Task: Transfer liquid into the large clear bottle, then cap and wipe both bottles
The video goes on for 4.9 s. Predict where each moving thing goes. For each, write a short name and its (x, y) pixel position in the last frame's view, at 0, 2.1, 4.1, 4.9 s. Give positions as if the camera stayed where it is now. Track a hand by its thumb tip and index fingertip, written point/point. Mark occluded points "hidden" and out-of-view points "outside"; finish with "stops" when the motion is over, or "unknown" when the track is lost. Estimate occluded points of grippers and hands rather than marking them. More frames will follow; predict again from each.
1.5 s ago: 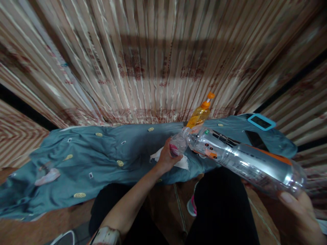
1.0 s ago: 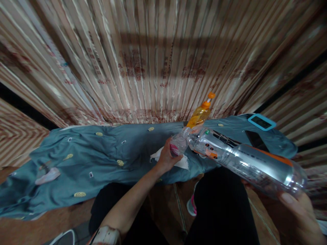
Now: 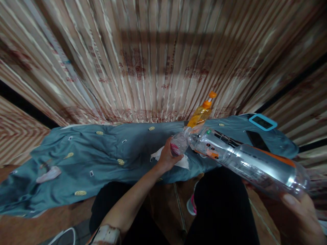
right hand: (274, 183)/(265, 162) (273, 184)/(269, 162) (275, 185)/(267, 162) (280, 187)/(273, 162)

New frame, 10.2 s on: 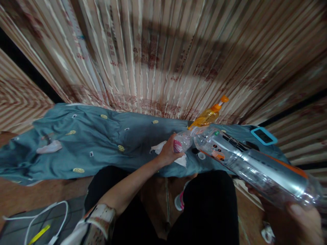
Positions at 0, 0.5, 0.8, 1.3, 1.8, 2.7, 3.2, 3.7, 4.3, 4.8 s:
right hand: (283, 192)/(275, 170) (285, 191)/(276, 172) (285, 192)/(277, 172) (284, 196)/(280, 173) (285, 194)/(278, 174) (286, 197)/(280, 174) (283, 196)/(278, 177) (283, 196)/(279, 174) (284, 198)/(281, 173) (283, 197)/(279, 177)

